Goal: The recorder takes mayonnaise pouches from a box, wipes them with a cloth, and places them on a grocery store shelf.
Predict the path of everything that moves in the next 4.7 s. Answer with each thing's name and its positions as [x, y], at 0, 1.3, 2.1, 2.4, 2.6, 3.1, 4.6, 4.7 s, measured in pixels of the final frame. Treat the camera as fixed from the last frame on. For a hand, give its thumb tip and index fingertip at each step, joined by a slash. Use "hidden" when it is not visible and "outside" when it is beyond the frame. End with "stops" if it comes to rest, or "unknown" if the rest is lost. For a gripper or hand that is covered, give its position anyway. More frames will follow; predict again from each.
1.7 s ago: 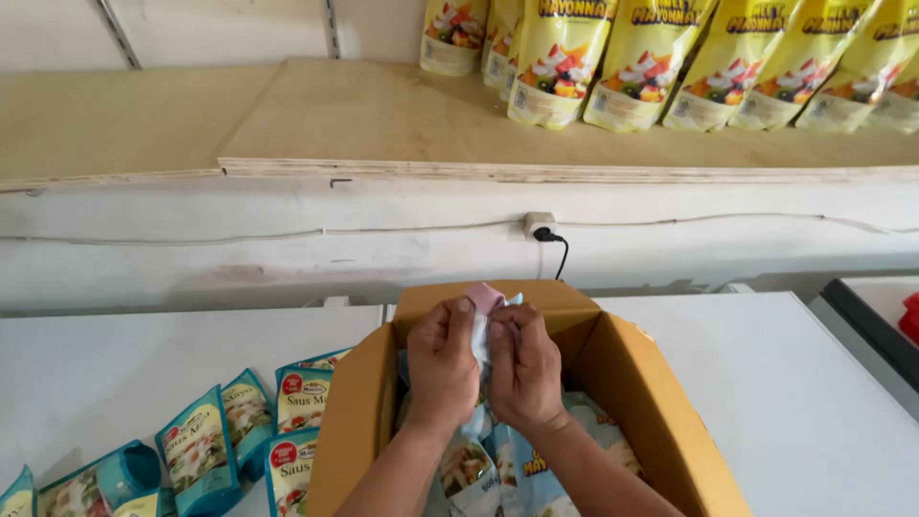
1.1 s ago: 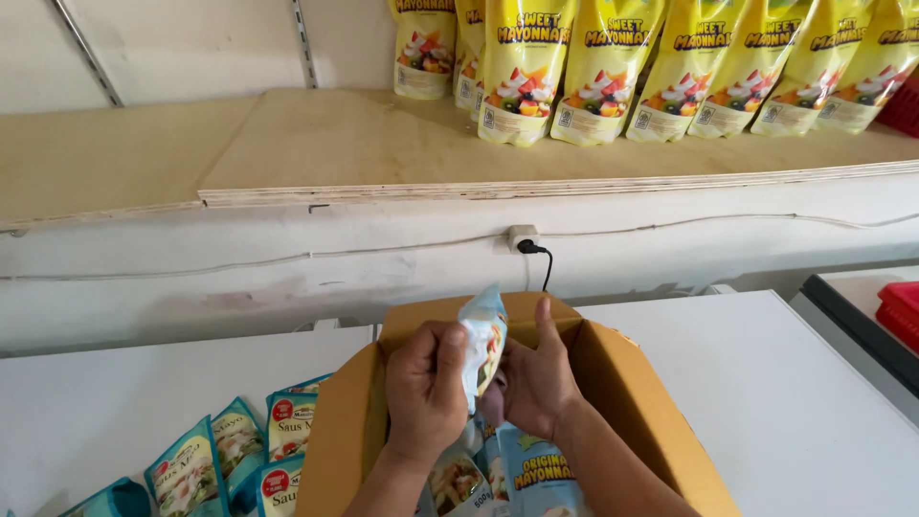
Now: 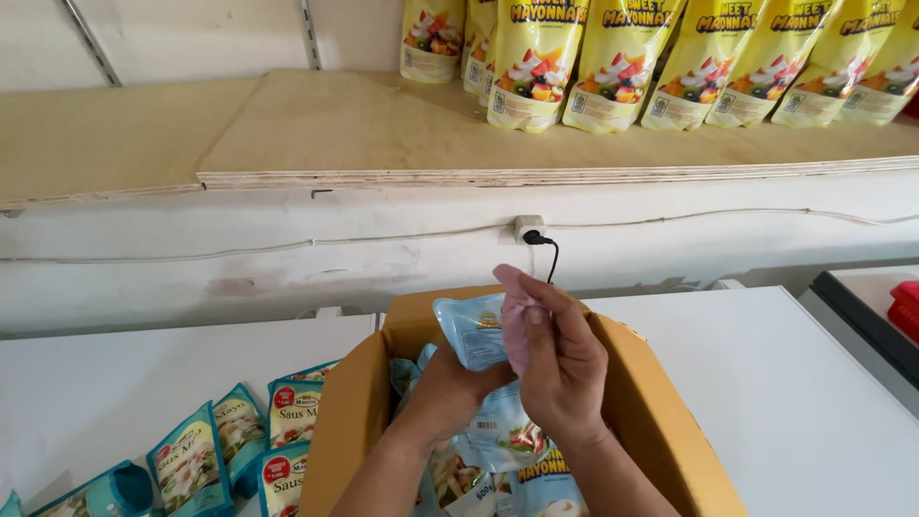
pink cloth: [517, 316] [508, 292] [540, 285] [512, 287] [506, 289] [549, 294] [541, 206] [526, 149]
light blue mayonnaise pouch: [491, 376] [495, 357] [509, 365] [504, 365] [471, 319] [460, 311] [462, 143] [436, 87]
left hand: [519, 366]/[516, 341] [481, 316]/[508, 324] [467, 322]/[508, 325] [474, 319]/[505, 321] [431, 307]/[489, 292] [358, 305]/[407, 270] [388, 14]/[414, 42] outside
right hand: [533, 313]/[522, 280] [525, 298]/[529, 271] [551, 302]/[548, 282] [535, 308]/[523, 272] [484, 331]/[483, 292] [568, 316]/[563, 294] [500, 216]/[492, 230] [485, 155]/[476, 164]

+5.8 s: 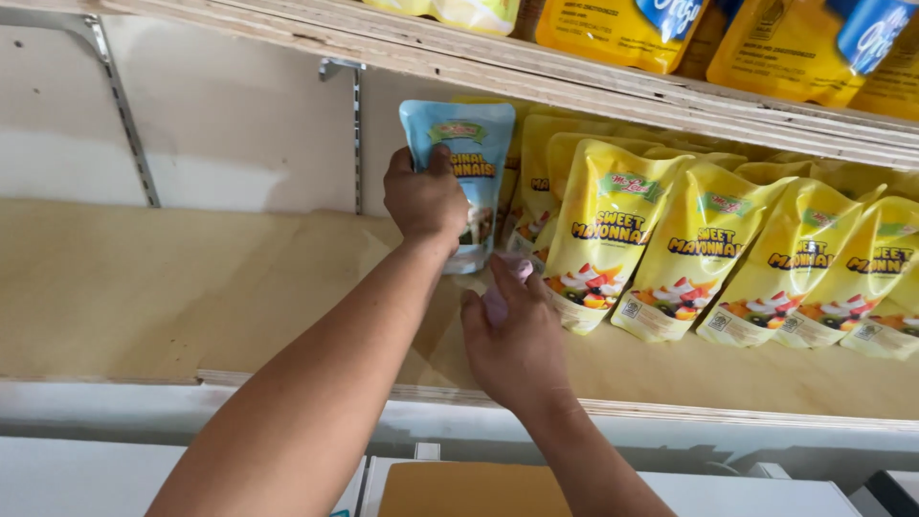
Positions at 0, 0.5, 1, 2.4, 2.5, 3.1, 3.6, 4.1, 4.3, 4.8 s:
pink cloth: [504, 284] [498, 285] [500, 275] [495, 277] [494, 275] [495, 279] [497, 278] [494, 282] [493, 283] [554, 420]
light blue mayonnaise pouch: [458, 184] [477, 179] [470, 176] [481, 185] [484, 184] [489, 199] [489, 173] [480, 186] [481, 187] [493, 180]
left hand: [443, 146]/[440, 157] [458, 143]/[451, 148] [447, 139]/[438, 149] [500, 91]/[503, 67] [504, 100]/[508, 69] [518, 98]/[517, 77] [492, 214]/[407, 149] [457, 243]/[446, 218] [460, 246]/[450, 220] [505, 361]/[492, 362]
right hand: [473, 300]/[494, 260] [466, 297]/[482, 261] [478, 293]/[478, 258] [470, 292]/[477, 264] [468, 292]/[475, 266] [467, 294]/[474, 268] [469, 300]/[475, 275] [467, 296]/[475, 276] [468, 297]/[474, 276] [552, 422]/[558, 395]

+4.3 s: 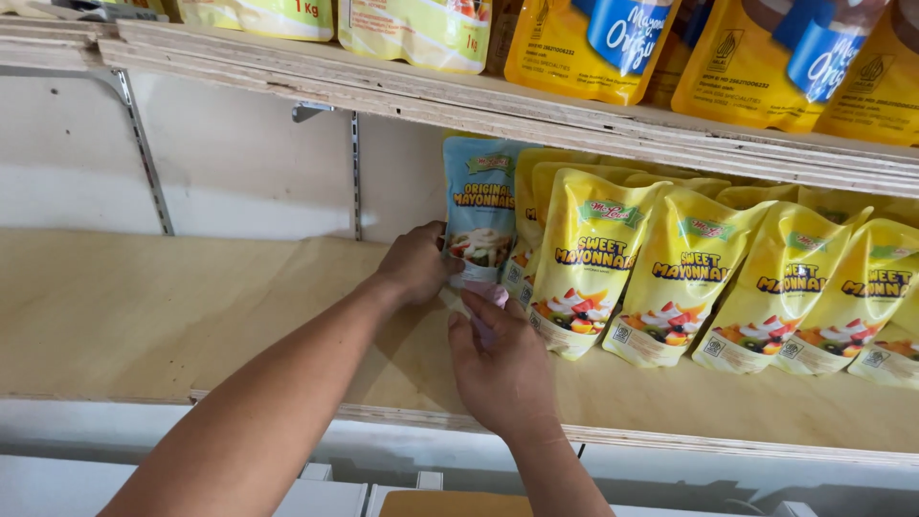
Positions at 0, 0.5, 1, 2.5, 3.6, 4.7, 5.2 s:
pink cloth: [484, 306] [537, 444] hidden outside outside outside outside
left hand: [461, 269]/[452, 243] [489, 383]/[478, 384] unknown
right hand: [458, 319]/[466, 299] [534, 446]/[542, 418] outside outside outside outside outside

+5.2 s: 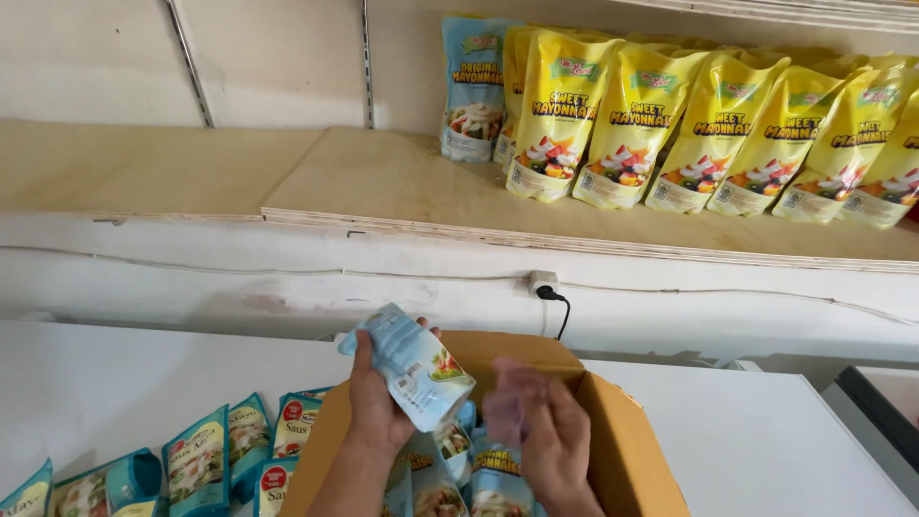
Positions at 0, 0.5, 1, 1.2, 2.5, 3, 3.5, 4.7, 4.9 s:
pink cloth: [510, 399] [508, 411] [496, 327] [565, 341] hidden [492, 380] [517, 396] hidden hidden
light blue mayonnaise pouch: [411, 368] [446, 385] [477, 410] [505, 428] [431, 355] [486, 404] [500, 379] [478, 148] [434, 111]
left hand: [369, 338]/[415, 328] [444, 348]/[458, 351] [481, 362]/[486, 390] [502, 386]/[503, 405] [429, 347]/[431, 340] [453, 350]/[479, 375] [502, 386]/[486, 353] [475, 134]/[477, 134] [426, 80]/[430, 88]
right hand: [514, 406]/[491, 400] [474, 399]/[492, 409] [504, 374]/[495, 335] [562, 344]/[571, 319] [490, 386]/[470, 411] [486, 386]/[500, 374] [533, 375]/[517, 364] [510, 52]/[521, 61] [516, 85]/[522, 94]

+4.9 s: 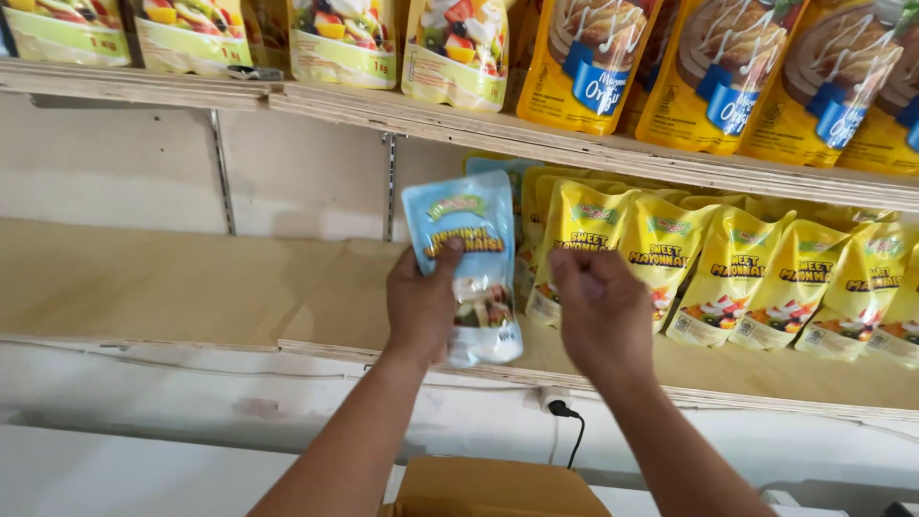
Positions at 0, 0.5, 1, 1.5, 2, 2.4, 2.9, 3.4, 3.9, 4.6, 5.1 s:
pink cloth: hidden [526, 357] [523, 354] [523, 356] [554, 375] [572, 469] outside outside outside outside outside
light blue mayonnaise pouch: [467, 270] [498, 227] [510, 236] [503, 234] [511, 253] stops
left hand: [460, 242]/[463, 244] [493, 202]/[479, 204] [508, 232]/[481, 219] [493, 293]/[473, 261] [486, 308]/[462, 282] outside outside outside outside outside outside/[445, 511]
right hand: [552, 259]/[556, 262] [505, 347]/[506, 345] [502, 349]/[506, 345] [501, 348]/[505, 343] [531, 361]/[530, 343] outside outside outside/[522, 509] outside/[527, 515] outside outside

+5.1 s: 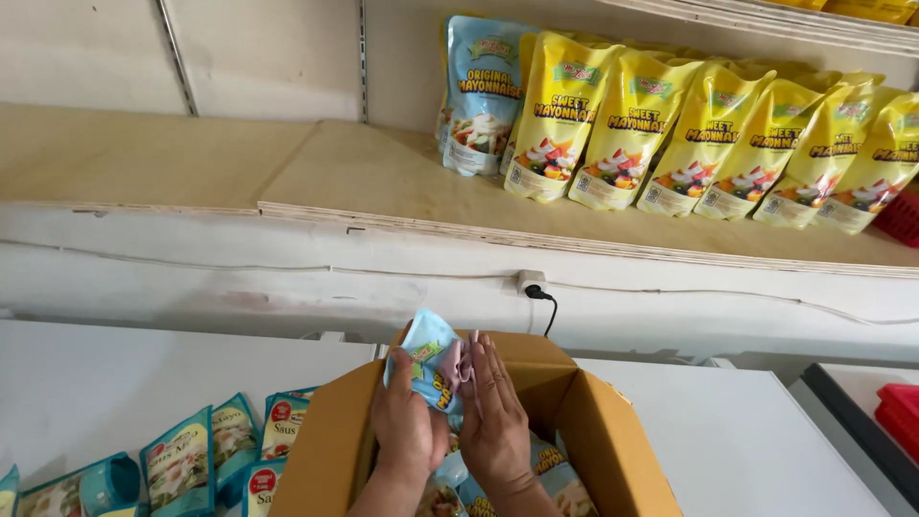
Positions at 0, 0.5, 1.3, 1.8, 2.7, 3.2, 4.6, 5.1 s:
pink cloth: [457, 363] [484, 370] [530, 381] [526, 372] [512, 380] [481, 390] [515, 381] [471, 396]
light blue mayonnaise pouch: [429, 366] [439, 377] [504, 433] [495, 427] [509, 446] [482, 447] [445, 391] [444, 394]
left hand: [399, 353]/[431, 341] [360, 364]/[398, 340] [489, 399]/[513, 397] [463, 363]/[499, 364] [489, 400]/[487, 385] [451, 381]/[445, 397] [413, 347]/[433, 359] [413, 345]/[432, 360]
right hand: [472, 385]/[479, 344] [525, 369]/[490, 368] [552, 363]/[566, 339] [531, 370]/[514, 350] [530, 355]/[516, 343] [497, 379]/[509, 363] [525, 383]/[528, 373] [481, 408]/[483, 396]

